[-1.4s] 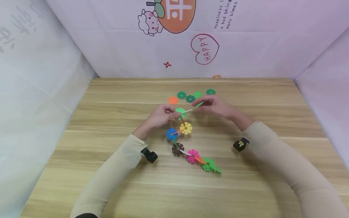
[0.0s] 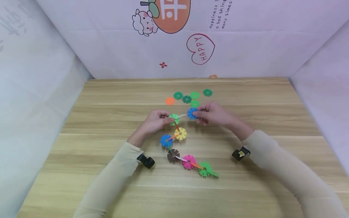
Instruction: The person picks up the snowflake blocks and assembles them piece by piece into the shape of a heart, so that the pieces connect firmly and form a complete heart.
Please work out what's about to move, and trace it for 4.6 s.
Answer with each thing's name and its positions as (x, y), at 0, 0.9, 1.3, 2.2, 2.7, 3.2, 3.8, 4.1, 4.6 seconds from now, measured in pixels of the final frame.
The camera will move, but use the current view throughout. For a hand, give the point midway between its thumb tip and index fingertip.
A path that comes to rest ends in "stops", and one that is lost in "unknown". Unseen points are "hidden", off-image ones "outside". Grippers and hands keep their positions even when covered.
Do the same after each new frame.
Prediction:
multicolored snowflake block chain: (181, 134) (180, 135) (179, 135) (176, 138) (172, 136) (170, 134) (173, 134) stops
blue snowflake block: (193, 114) (193, 115) (191, 116) (188, 120) (184, 118) (179, 115) stops
light green snowflake block: (195, 104) (195, 104) (195, 104) (195, 104) (195, 104) (194, 104) (195, 108) (190, 116) (188, 118)
left hand: (178, 120) (178, 120) (179, 120) (177, 122) (173, 120) (170, 120) stops
right hand: (198, 116) (198, 117) (196, 119) (192, 122) (190, 117) (201, 104) (200, 108) (196, 119) (194, 121)

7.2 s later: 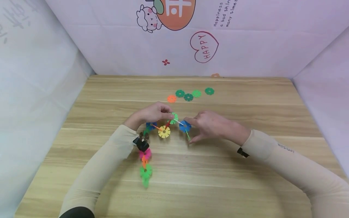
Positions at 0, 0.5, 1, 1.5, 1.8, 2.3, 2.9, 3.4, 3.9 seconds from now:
multicolored snowflake block chain: (164, 131) (163, 130) (163, 131) (163, 130) (163, 130) (163, 129) (175, 112) (198, 94) (208, 91)
blue snowflake block: (185, 126) (184, 125) (185, 126) (185, 126) (184, 126) (184, 132) (191, 127) (207, 113) (214, 111)
light green snowflake block: (188, 136) (185, 135) (186, 135) (186, 134) (185, 135) (182, 142) (186, 132) (200, 116) (206, 112)
left hand: (176, 119) (176, 117) (176, 118) (178, 116) (178, 116) (182, 119) (175, 97) (183, 118) (175, 99)
right hand: (192, 135) (190, 134) (189, 133) (190, 134) (190, 134) (190, 136) (195, 130) (209, 117) (216, 114)

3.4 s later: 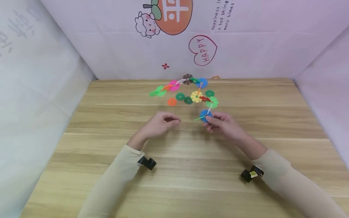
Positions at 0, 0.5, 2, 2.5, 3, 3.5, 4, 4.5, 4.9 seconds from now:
multicolored snowflake block chain: (197, 97) (207, 94) (192, 98) (190, 98) (191, 100) (192, 99) (194, 99) (199, 96) (200, 97)
blue snowflake block: (206, 116) (213, 114) (200, 117) (198, 117) (199, 120) (200, 120) (202, 119) (207, 116) (209, 117)
light green snowflake block: (199, 119) (205, 115) (192, 118) (191, 119) (192, 122) (192, 123) (194, 121) (199, 118) (202, 119)
orange snowflake block: (172, 102) (172, 102) (181, 123) (181, 122) (181, 125) (183, 125) (186, 124) (190, 120) (194, 121)
left hand: (182, 121) (175, 102) (184, 124) (184, 123) (184, 125) (187, 125) (189, 124) (194, 121) (195, 121)
right hand: (208, 120) (215, 117) (202, 119) (200, 120) (202, 124) (202, 124) (204, 123) (209, 119) (212, 120)

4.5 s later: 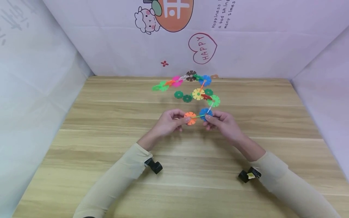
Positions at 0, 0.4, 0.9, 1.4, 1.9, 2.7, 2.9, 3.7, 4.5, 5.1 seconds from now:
multicolored snowflake block chain: (198, 94) (200, 95) (202, 94) (203, 90) (219, 84) (228, 85) (228, 85) (210, 91) (196, 95) (195, 92)
blue snowflake block: (206, 114) (209, 115) (212, 112) (214, 107) (229, 104) (236, 103) (236, 104) (220, 107) (208, 110) (208, 108)
light green snowflake block: (198, 117) (202, 118) (205, 115) (208, 110) (222, 105) (230, 104) (229, 104) (214, 109) (202, 111) (203, 111)
orange snowflake block: (190, 118) (193, 120) (197, 118) (200, 114) (214, 107) (221, 106) (221, 106) (206, 111) (193, 115) (195, 115)
dark green snowflake block: (179, 94) (179, 94) (179, 94) (179, 94) (179, 94) (180, 95) (179, 95) (185, 115) (186, 118) (188, 119)
left hand: (193, 119) (194, 120) (197, 118) (200, 115) (189, 108) (182, 92) (183, 94) (186, 116) (188, 121) (190, 122)
right hand: (208, 118) (211, 118) (202, 124) (204, 117) (217, 112) (224, 110) (224, 110) (209, 115) (197, 119) (198, 119)

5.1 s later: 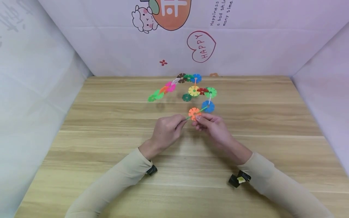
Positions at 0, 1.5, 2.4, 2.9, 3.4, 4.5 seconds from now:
multicolored snowflake block chain: (194, 91) (224, 85) (239, 82) (233, 83) (213, 86) (200, 88)
blue snowflake block: (208, 107) (234, 103) (247, 101) (241, 101) (222, 103) (212, 107)
light green snowflake block: (202, 110) (228, 104) (240, 101) (234, 102) (217, 104) (206, 109)
orange snowflake block: (195, 114) (218, 106) (230, 102) (225, 103) (208, 106) (197, 113)
dark green snowflake block: (187, 119) (210, 109) (222, 103) (216, 104) (199, 108) (189, 116)
dark green snowflake block: (187, 97) (187, 97) (187, 97) (183, 101) (178, 114) (180, 119)
left hand: (190, 122) (188, 114) (191, 99) (187, 101) (182, 115) (184, 121)
right hand: (197, 119) (221, 111) (232, 106) (226, 107) (210, 110) (199, 117)

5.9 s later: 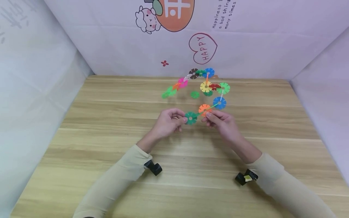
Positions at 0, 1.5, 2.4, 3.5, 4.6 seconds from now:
multicolored snowflake block chain: (206, 87) (253, 82) (262, 85) (221, 89) (208, 91)
blue snowflake block: (219, 103) (266, 98) (276, 101) (234, 102) (223, 101)
light green snowflake block: (214, 106) (259, 99) (270, 101) (229, 103) (218, 103)
orange snowflake block: (205, 110) (249, 101) (259, 104) (221, 108) (211, 108)
dark green snowflake block: (198, 115) (242, 103) (251, 105) (215, 110) (204, 112)
dark green snowflake block: (191, 118) (233, 105) (242, 107) (207, 114) (198, 117)
light green snowflake block: (195, 94) (195, 94) (196, 95) (193, 117) (194, 119)
left hand: (190, 118) (197, 105) (197, 94) (194, 118) (192, 126)
right hand: (208, 115) (236, 110) (243, 113) (210, 118) (201, 121)

